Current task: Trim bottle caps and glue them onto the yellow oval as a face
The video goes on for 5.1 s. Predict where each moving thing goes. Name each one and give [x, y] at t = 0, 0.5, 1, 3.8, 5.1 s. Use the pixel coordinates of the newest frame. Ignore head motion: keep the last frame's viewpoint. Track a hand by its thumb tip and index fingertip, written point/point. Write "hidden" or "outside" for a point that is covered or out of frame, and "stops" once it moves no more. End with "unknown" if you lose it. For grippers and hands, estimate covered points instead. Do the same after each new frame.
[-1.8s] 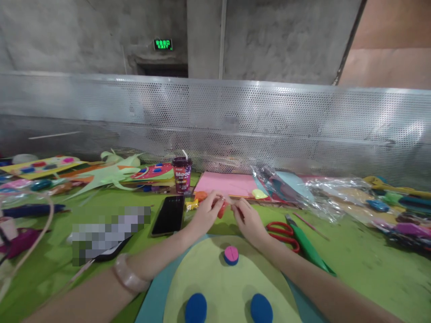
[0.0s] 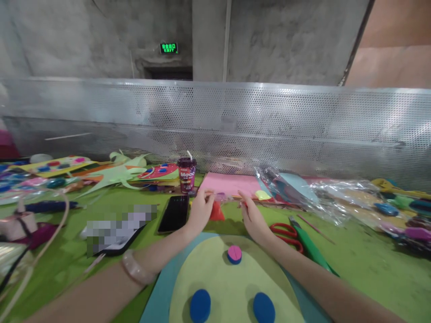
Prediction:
small plastic bag of red clay: [217, 211] [213, 215] [208, 218] stops
red clay strip: hidden hidden hidden [236, 221] [237, 251]
left hand: [215, 194]/[215, 195] [222, 189]/[226, 186] unknown
right hand: [242, 204]/[237, 193] [230, 198]/[223, 195] [229, 196]/[231, 179] [235, 191]/[230, 193] [243, 258]/[235, 252]

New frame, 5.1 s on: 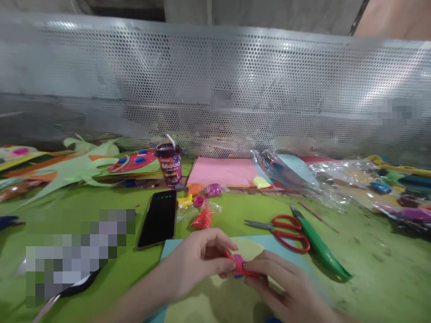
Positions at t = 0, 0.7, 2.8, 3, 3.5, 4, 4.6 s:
red clay strip: [241, 270] [231, 277] [238, 282] [240, 281] [242, 283] [241, 282] [246, 285]
left hand: [237, 265]/[235, 255] [227, 270]/[229, 262] unknown
right hand: [249, 279]/[239, 273] [244, 288]/[234, 285] [250, 263]/[259, 275] [250, 264]/[260, 277] [256, 259]/[254, 266] [250, 283]/[248, 282] [252, 268]/[253, 271]

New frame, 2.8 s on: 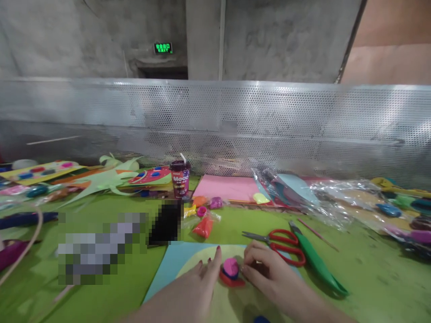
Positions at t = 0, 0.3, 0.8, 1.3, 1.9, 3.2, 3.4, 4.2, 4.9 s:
black smartphone: [165, 223] [165, 223] [165, 223] [165, 223] [165, 223] [165, 223] [165, 223] [165, 223] [175, 214]
right hand: [242, 263]/[250, 276] [242, 265]/[251, 279] [247, 259]/[246, 267] [242, 284]/[240, 286] [245, 272]/[246, 275] [248, 256]/[251, 272] [249, 253]/[253, 272] [253, 241]/[252, 267] [251, 260]/[243, 267]

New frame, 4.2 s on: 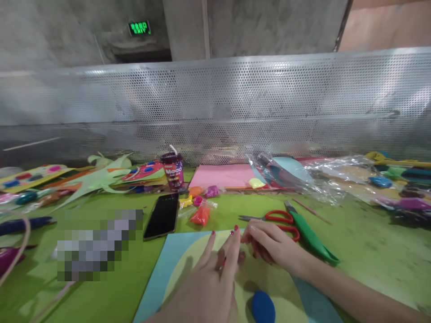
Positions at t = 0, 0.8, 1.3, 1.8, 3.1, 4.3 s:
black smartphone: [162, 215] [170, 206] [190, 210] [226, 217] [235, 225] [236, 226]
left hand: [221, 280]/[239, 228] [179, 208]/[166, 183] unknown
right hand: [247, 224]/[248, 247] [246, 241]/[240, 248] [247, 235]/[240, 235] [228, 283]/[214, 231] [228, 290]/[217, 239] [231, 292]/[221, 246]

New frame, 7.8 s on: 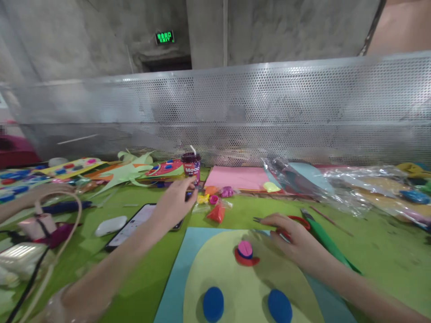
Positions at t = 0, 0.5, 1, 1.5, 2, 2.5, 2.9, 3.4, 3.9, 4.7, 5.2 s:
small plastic bag of red clay: [217, 213] [217, 213] [217, 213] [217, 213] [217, 213] [217, 213] [217, 213] [217, 213] [217, 213] [223, 212] [242, 230]
black smartphone: [174, 224] [177, 212] stops
left hand: [198, 191]/[200, 181] [240, 255]/[241, 240] unknown
right hand: [270, 231]/[260, 225] [260, 263]/[254, 258] [262, 252]/[254, 255] [261, 252]/[253, 259] [260, 252]/[252, 257] [265, 272]/[243, 255] [262, 275]/[242, 262] [266, 257]/[245, 249] [267, 243]/[249, 237] [265, 234]/[258, 222] [265, 231]/[269, 243]

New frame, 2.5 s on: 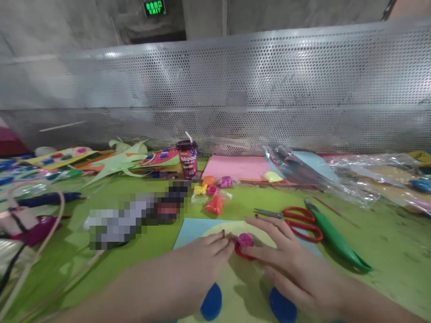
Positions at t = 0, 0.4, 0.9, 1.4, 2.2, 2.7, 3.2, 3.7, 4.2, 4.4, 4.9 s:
small plastic bag of red clay: [215, 205] [215, 205] [215, 205] [215, 205] [223, 204] [243, 222] [264, 234] [260, 188] stops
small plastic bag of purple clay: [226, 181] [226, 181] [226, 181] [226, 181] [226, 181] [226, 181] [226, 181] [236, 179] [261, 224] [266, 213] [254, 228]
left hand: [202, 278]/[238, 249] [205, 279]/[238, 251] [203, 272]/[242, 247] [204, 271]/[244, 247] [227, 212]/[225, 189] [243, 237]/[247, 213] [253, 232]/[256, 204] [241, 185]/[243, 174] [264, 230]/[263, 250] [266, 236]/[269, 258] [263, 244]/[262, 259]
right hand: [268, 269]/[244, 251] [265, 272]/[243, 258] [269, 253]/[246, 244] [270, 238]/[250, 231] [268, 228]/[261, 215] [269, 226]/[273, 238] [282, 209]/[283, 220] [286, 201]/[273, 200] [282, 239]/[277, 245] [283, 257]/[267, 250] [272, 252]/[262, 255]

